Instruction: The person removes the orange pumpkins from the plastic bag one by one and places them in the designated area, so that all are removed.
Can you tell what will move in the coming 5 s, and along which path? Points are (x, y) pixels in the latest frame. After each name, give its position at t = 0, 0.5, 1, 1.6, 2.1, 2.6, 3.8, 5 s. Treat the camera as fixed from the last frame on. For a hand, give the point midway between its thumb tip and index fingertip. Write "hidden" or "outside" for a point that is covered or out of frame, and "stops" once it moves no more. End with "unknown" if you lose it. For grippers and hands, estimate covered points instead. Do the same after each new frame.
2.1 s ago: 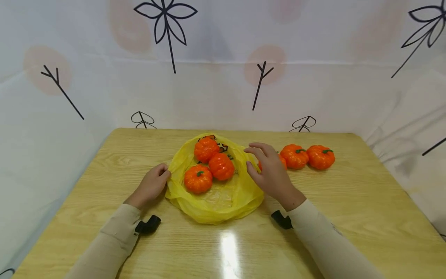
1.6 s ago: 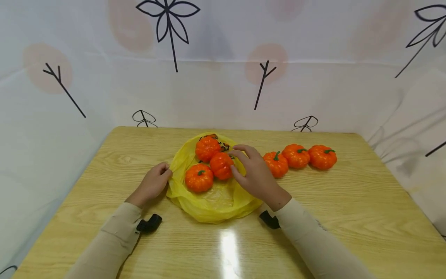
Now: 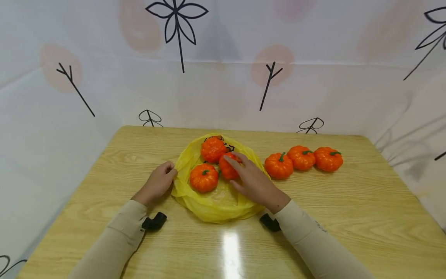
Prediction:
small orange pumpkin: (231, 166) (235, 166) (238, 168) (237, 168) (237, 169) (239, 168) (261, 169) (289, 172)
right hand: (233, 170) (237, 168) (241, 169) (238, 169) (238, 170) (244, 169) (267, 171) (296, 172)

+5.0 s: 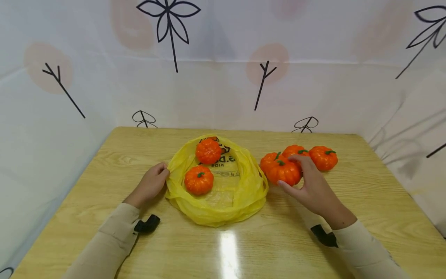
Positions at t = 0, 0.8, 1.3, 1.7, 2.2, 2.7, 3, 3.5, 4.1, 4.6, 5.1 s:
small orange pumpkin with upright green stem: (272, 164) (273, 159) (271, 155) stops
right hand: (291, 172) (290, 172) (290, 171) (293, 171) (296, 171) (298, 171) (298, 171) (298, 171) (296, 167) (280, 171) (264, 172)

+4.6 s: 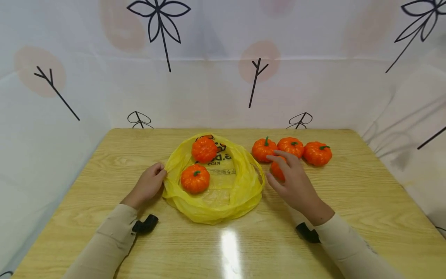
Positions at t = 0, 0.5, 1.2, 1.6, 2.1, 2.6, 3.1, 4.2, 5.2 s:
right hand: (274, 167) (259, 168) (242, 172) (228, 176) (216, 178) (207, 177) (204, 179) (206, 185) (210, 182)

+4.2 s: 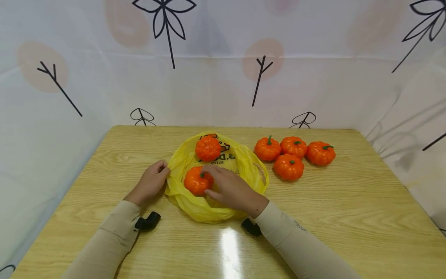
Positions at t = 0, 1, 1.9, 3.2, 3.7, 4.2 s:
small orange pumpkin: (199, 181) (205, 178) (218, 173) (244, 171) (259, 167) (275, 165)
right hand: (208, 183) (212, 180) (227, 176) (253, 175) (268, 173) (286, 170)

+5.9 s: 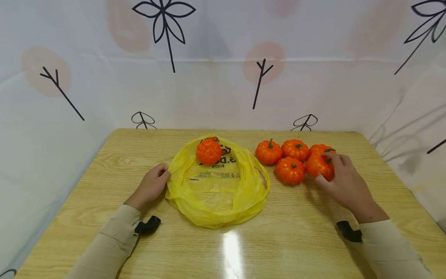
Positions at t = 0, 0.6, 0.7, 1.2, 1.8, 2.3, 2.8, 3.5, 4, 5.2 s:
right hand: (329, 166) (324, 170) (323, 170) (321, 171) (320, 170) (323, 166) (313, 163) (291, 160) (278, 158) (251, 164)

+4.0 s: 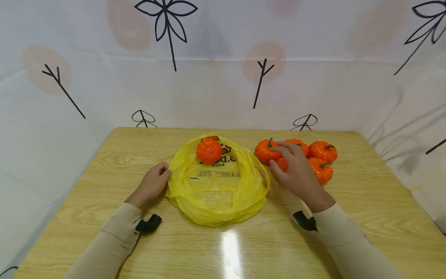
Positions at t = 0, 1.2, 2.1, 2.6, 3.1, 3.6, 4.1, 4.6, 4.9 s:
small orange pumpkin: (209, 151) (209, 151) (209, 151) (209, 151) (208, 152) (209, 152) (211, 156) (215, 161) (216, 164)
right hand: (278, 157) (251, 163) (226, 153) (213, 147) (209, 147) (211, 150) (213, 154) (218, 162) (217, 160)

